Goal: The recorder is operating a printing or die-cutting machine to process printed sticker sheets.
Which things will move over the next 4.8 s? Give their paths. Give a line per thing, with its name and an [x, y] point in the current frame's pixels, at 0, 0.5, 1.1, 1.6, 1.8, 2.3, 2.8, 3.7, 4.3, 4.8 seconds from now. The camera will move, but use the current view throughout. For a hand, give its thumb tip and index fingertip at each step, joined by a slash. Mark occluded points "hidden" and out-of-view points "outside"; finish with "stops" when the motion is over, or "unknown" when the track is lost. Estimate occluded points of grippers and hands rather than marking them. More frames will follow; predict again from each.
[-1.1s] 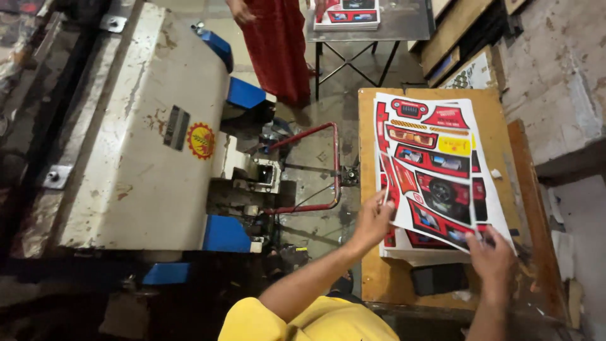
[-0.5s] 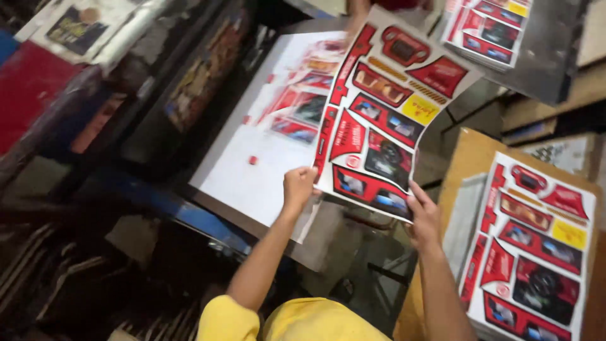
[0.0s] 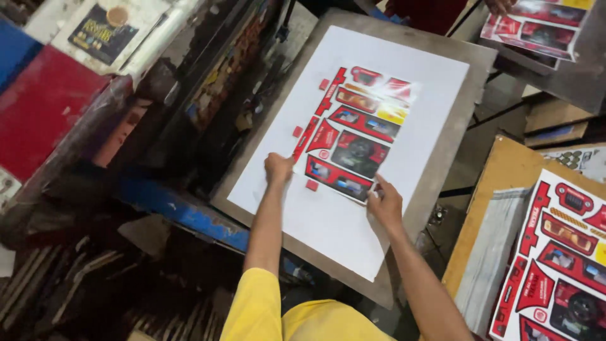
red car sticker sheet: [355, 134] [541, 42] stops
red car sticker sheet: [563, 270] [563, 270] [563, 277] [526, 243] [488, 175] [369, 137] [538, 46] stops
red car sticker sheet: hidden hidden hidden [573, 283] [573, 283] [573, 283] [573, 283] [590, 287] [494, 198] [365, 124]
left hand: [293, 157]/[285, 164] [426, 270]/[426, 273] [519, 312]/[518, 323] [541, 295]/[550, 287] [439, 244]/[442, 247] [307, 156]/[305, 160] [319, 194]/[318, 189] [539, 323]/[538, 331] [449, 254]/[451, 254] [300, 148]/[299, 154]
right hand: [371, 193]/[379, 174] [508, 296]/[538, 284] [531, 310]/[532, 301] [535, 321]/[523, 309] [510, 278]/[506, 261] [383, 192]/[394, 177] [481, 258]/[490, 245] [554, 324]/[568, 307] [508, 281]/[503, 259] [372, 184]/[379, 167]

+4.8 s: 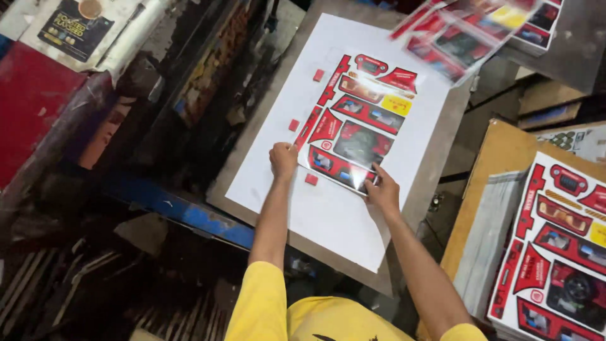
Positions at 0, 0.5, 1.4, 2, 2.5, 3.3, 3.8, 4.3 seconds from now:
red car sticker sheet: [360, 123] [545, 44] stops
red car sticker sheet: [563, 256] [563, 256] [563, 256] [566, 270] [564, 268] [572, 272] [524, 287] [508, 232]
left hand: [296, 149]/[295, 154] [312, 195]/[311, 192] [532, 316]/[529, 308] [509, 318]/[493, 291] [523, 328]/[499, 292] [521, 295]/[526, 289] [465, 299]/[467, 294] [501, 270]/[508, 274]
right hand: [368, 183]/[376, 166] [477, 259]/[486, 248] [524, 303]/[546, 287] [538, 309]/[555, 294] [534, 305]/[549, 295] outside outside [539, 326]/[534, 299]

